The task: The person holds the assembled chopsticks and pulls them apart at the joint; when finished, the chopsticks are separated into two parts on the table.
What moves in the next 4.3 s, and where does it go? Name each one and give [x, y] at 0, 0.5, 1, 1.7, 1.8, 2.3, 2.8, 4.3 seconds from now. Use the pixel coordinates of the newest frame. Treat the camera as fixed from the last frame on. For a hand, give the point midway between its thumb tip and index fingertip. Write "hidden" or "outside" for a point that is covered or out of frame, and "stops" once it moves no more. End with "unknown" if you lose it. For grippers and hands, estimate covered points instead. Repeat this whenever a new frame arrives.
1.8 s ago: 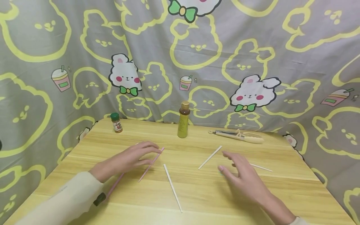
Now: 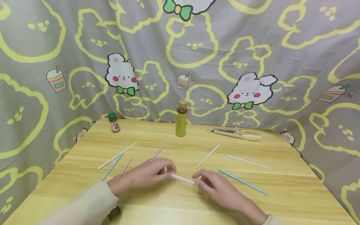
white chopstick handle half: [177, 177] [177, 179] [178, 178] [154, 159] [155, 156] [170, 145] [178, 146] [179, 148]
white chopstick tip half: [197, 184] [199, 180] [200, 179] [221, 159] [220, 157] [206, 146] [198, 145] [200, 150]
left hand: [175, 178] [182, 182] [183, 181] [158, 159] [159, 157] [172, 146] [181, 147] [181, 150]
right hand: [194, 183] [192, 183] [191, 183] [219, 160] [217, 157] [203, 146] [197, 147] [215, 150]

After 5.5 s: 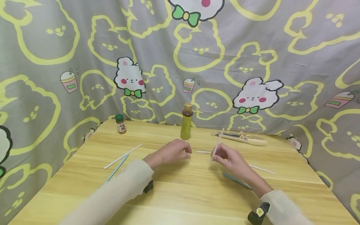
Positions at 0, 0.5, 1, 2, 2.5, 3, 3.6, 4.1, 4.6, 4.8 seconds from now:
white chopstick handle half: [213, 156] [204, 160] [199, 166] [184, 171] [184, 171] [174, 162] [169, 156] [178, 153] [183, 155] [183, 156]
white chopstick tip half: [217, 146] [224, 146] [222, 158] [206, 172] [206, 172] [219, 166] [230, 158] [218, 155] [206, 157] [206, 157]
left hand: [191, 156] [196, 169] [190, 172] [189, 175] [189, 175] [177, 167] [173, 159] [182, 155] [185, 157] [186, 157]
right hand: [213, 157] [205, 162] [207, 165] [199, 174] [199, 176] [216, 170] [227, 159] [215, 156] [204, 159] [203, 159]

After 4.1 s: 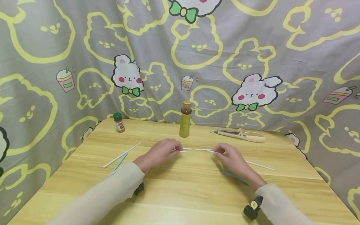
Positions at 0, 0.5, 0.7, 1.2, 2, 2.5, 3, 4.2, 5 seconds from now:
white chopstick handle half: [177, 151] [181, 153] [181, 154] [183, 154] stops
white chopstick tip half: [217, 153] [205, 155] stops
white chopstick handle half: [249, 162] [249, 162] [249, 162] [249, 162] [249, 162] [237, 157] [209, 158] [182, 167] [186, 168]
white chopstick tip half: [264, 166] [264, 166] [264, 166] [264, 166] [264, 166] [259, 165] [232, 161] [206, 167] [208, 170]
left hand: [181, 154] [185, 155] [185, 155] [186, 155] [186, 155] [185, 155] [199, 156] [187, 169] [189, 171]
right hand: [214, 154] [203, 156] [202, 156] [203, 155] [257, 164] [256, 165] [227, 162] [199, 170] [201, 173]

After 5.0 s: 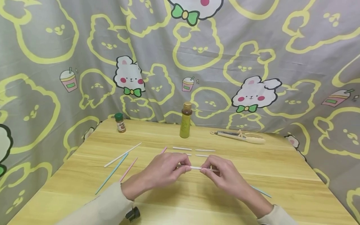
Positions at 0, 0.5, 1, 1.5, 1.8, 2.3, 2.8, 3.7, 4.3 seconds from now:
white chopstick handle half: [187, 167] [186, 170] [149, 153] [164, 152] [172, 153] [181, 157] stops
white chopstick tip half: [209, 169] [206, 171] [245, 161] [239, 158] [232, 158] [215, 157] [207, 159] stops
left hand: [190, 170] [189, 174] [153, 157] [167, 155] [176, 156] [183, 159] [184, 161] [167, 151] [120, 155]
right hand: [202, 173] [202, 176] [240, 162] [236, 159] [226, 159] [211, 160] [205, 161] stops

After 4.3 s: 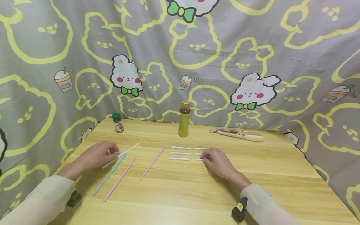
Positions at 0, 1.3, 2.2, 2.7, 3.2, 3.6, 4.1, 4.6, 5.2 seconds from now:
white chopstick handle half: [112, 161] [158, 165] [179, 169] [178, 171] [149, 153] [154, 155] [172, 156] [180, 163] [180, 164]
white chopstick tip half: [130, 149] [179, 161] [199, 169] [199, 170] [229, 158] [225, 158] [218, 159] [209, 164] [205, 164]
left hand: [118, 156] [157, 166] [182, 170] [180, 174] [152, 158] [159, 157] [175, 157] [180, 165] [179, 165]
right hand: [203, 161] [194, 156] [193, 171] [193, 174] [223, 161] [222, 159] [215, 161] [207, 167] [203, 166]

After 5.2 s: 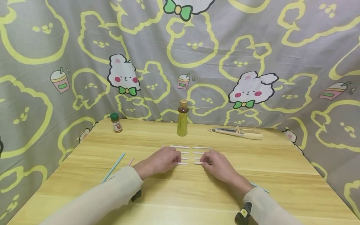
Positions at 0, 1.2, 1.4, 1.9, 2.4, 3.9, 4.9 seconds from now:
blue chopstick handle half: hidden [234, 175] [232, 174] [208, 167] [198, 168] [146, 144] [177, 169]
blue chopstick tip half: [260, 188] [256, 185] [254, 183] [232, 171] [221, 166] [240, 152] [209, 170]
left hand: [177, 165] [178, 166] [178, 166] [191, 159] [195, 168] [153, 148] [175, 170]
right hand: [202, 165] [249, 184] [247, 181] [227, 171] [212, 167] [236, 154] [207, 171]

